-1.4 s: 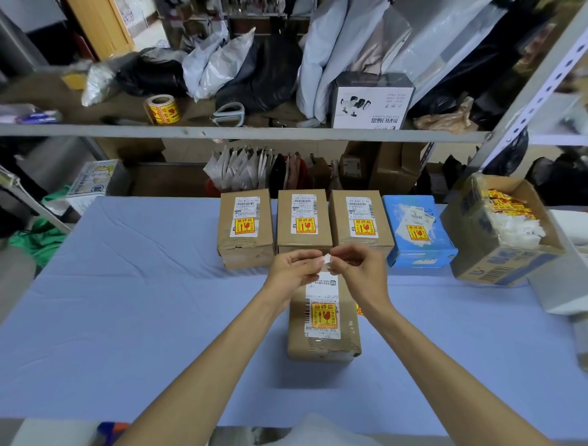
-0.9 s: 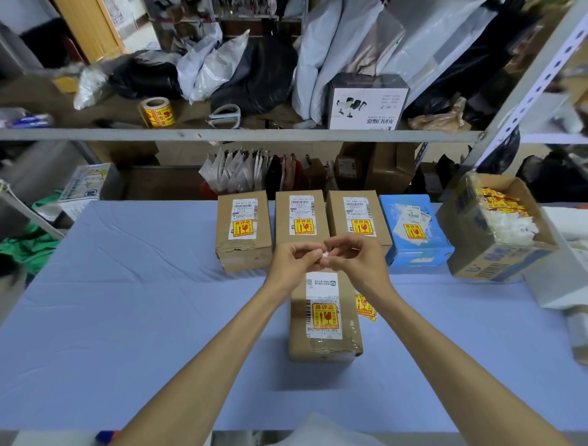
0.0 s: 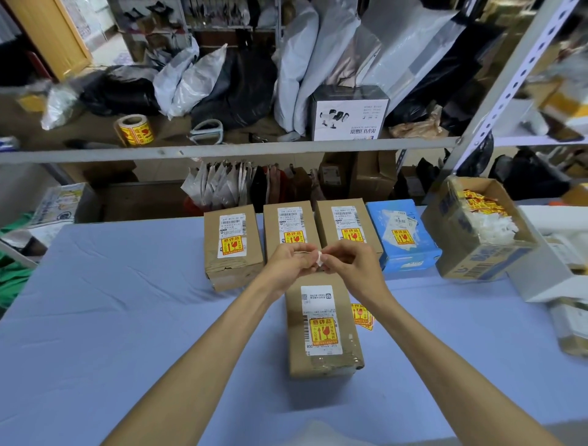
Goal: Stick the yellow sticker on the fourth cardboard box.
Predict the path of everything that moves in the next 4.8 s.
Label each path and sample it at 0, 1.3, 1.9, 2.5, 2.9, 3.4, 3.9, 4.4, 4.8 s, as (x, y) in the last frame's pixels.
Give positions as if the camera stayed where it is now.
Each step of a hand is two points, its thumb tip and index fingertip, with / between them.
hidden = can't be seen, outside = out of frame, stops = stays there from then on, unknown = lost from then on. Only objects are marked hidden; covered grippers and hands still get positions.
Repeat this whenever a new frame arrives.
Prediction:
cardboard box with label and yellow sticker: (322, 326) (322, 326) (322, 326) (322, 326) (321, 324) (317, 322) (298, 329) (183, 330) (136, 290)
small white sticker backing paper: (320, 259) (455, 243) hidden hidden hidden hidden hidden hidden hidden
left hand: (319, 254)/(321, 250) (460, 248)/(453, 243) (502, 226)/(494, 207) (397, 255)/(388, 244) (309, 317)/(293, 292) (316, 337)/(292, 299) (288, 340)/(262, 307) (164, 346)/(141, 317) (111, 298)/(99, 272)
right hand: (319, 255)/(318, 255) (460, 245)/(463, 237) (530, 213)/(528, 207) (440, 243)/(436, 242) (358, 310)/(357, 305) (331, 336)/(339, 305) (314, 339)/(321, 304) (192, 339)/(196, 306) (142, 295)/(159, 271)

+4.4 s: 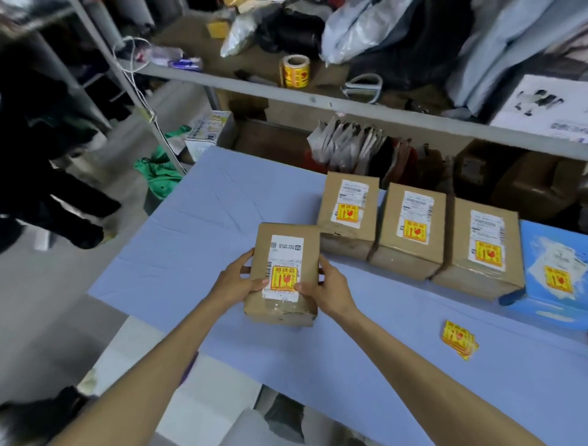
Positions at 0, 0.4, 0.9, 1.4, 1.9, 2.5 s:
cardboard box with label and yellow sticker: (285, 273) (255, 221) (281, 211) (274, 193) (286, 188) (289, 193)
left hand: (271, 280)/(257, 247) (238, 222)/(234, 196) (266, 205)/(266, 185) (260, 188)/(261, 170) (272, 187)/(268, 166) (287, 211)/(304, 187)
right hand: (295, 286)/(304, 258) (263, 230)/(280, 213) (287, 217)/(305, 208) (273, 199)/(297, 185) (297, 194)/(306, 186) (312, 212)/(342, 186)

